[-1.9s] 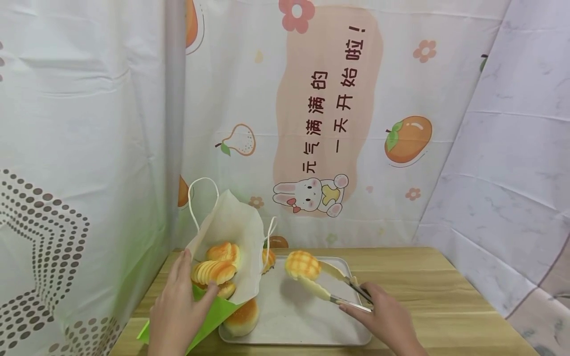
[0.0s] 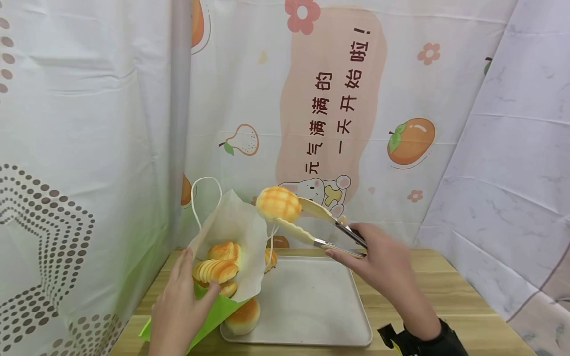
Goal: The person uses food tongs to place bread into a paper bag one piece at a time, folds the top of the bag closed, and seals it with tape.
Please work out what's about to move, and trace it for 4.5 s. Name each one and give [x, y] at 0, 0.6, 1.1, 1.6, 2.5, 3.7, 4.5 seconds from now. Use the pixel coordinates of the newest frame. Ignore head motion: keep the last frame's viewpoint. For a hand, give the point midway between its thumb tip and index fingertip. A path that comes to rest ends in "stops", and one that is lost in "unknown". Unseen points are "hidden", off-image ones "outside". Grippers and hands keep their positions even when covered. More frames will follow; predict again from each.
green paper bag with white handles: [219, 269] [217, 269] [215, 272] [217, 271] [212, 274] [200, 269] [200, 270]
metal food tongs with cream tips: [322, 229] [278, 250] [266, 253] [253, 272] [252, 262] [273, 318] [271, 322]
checkered pineapple bun: [279, 204] [232, 234] [220, 241] [214, 268] [206, 271] [191, 268] [192, 269]
left hand: [205, 264] [206, 265] [205, 266] [205, 265] [192, 261] [171, 257] [174, 259]
right hand: [343, 245] [299, 263] [289, 267] [274, 285] [272, 271] [293, 327] [288, 332]

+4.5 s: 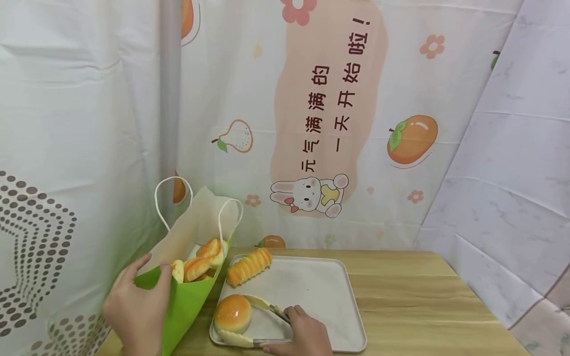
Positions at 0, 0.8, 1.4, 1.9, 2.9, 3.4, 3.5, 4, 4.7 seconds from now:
green paper bag with white handles: [185, 272] [181, 272] [184, 270] [189, 270] [190, 270] [190, 270] [191, 269] [197, 267] [198, 268]
metal food tongs with cream tips: [261, 325] [260, 326] [260, 326] [260, 326] [261, 326] [266, 320] [270, 316] [291, 297] [310, 273]
smooth round glazed bun: [232, 313] [234, 314] [234, 315] [233, 315] [233, 314] [237, 307] [242, 303] [262, 281] [278, 249]
left hand: [158, 261] [156, 261] [164, 264] [163, 264] [161, 262] [163, 261] [163, 261] [174, 263] [176, 267]
right hand: [278, 337] [279, 339] [280, 338] [281, 338] [279, 339] [283, 333] [286, 330] [307, 311] [328, 283]

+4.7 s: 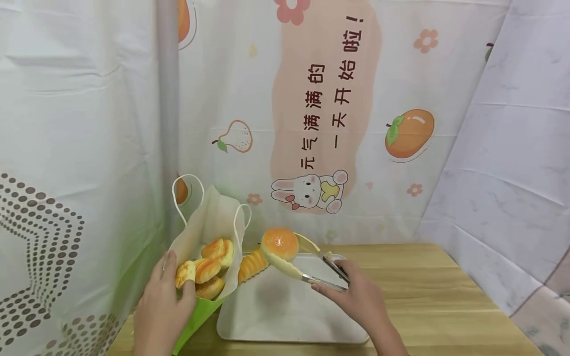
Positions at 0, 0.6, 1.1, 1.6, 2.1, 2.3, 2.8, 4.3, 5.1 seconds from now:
metal food tongs with cream tips: [312, 267] [313, 232] [253, 204] [227, 219] hidden hidden hidden [227, 210] [309, 238]
smooth round glazed bun: [280, 245] [276, 212] [214, 196] [210, 222] hidden hidden hidden [202, 241] [203, 239]
right hand: [329, 277] [331, 243] [274, 217] [241, 231] [216, 222] [214, 223] [214, 231] [248, 226] [324, 249]

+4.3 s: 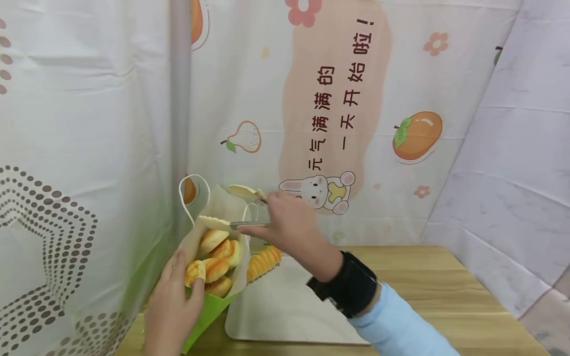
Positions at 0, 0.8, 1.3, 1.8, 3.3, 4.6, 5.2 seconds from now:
metal food tongs with cream tips: [240, 210] [317, 239] [308, 257] [299, 259] [342, 300] [330, 293] [335, 272]
long ridged bread roll: [263, 263] [263, 263] [263, 263] [263, 263] [263, 263] [297, 281] [300, 257]
right hand: [260, 225] [332, 250] [323, 262] [314, 265] [360, 312] [344, 304] [352, 284]

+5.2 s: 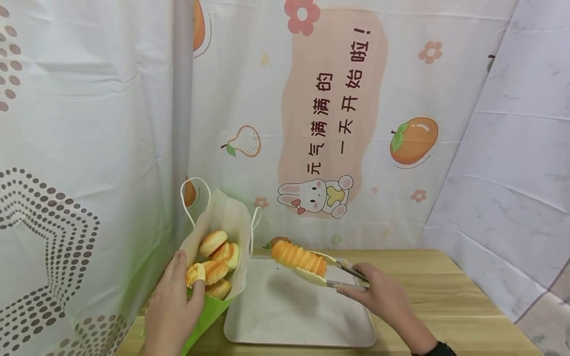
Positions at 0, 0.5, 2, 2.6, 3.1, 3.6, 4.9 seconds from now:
green paper bag with white handles: [212, 269] [213, 269] [208, 271] [209, 271] [208, 271] [197, 276] [200, 267]
metal food tongs with cream tips: [333, 274] [331, 239] [228, 232] [215, 238] [214, 248] [219, 230] [350, 314]
long ridged bread roll: [299, 258] [292, 221] [219, 227] [214, 228] [215, 232] [220, 231] [209, 241]
left hand: [193, 263] [198, 266] [199, 265] [201, 265] [190, 262] [181, 260] [182, 264]
right hand: [350, 285] [350, 249] [244, 235] [230, 242] [229, 255] [234, 250] [370, 329]

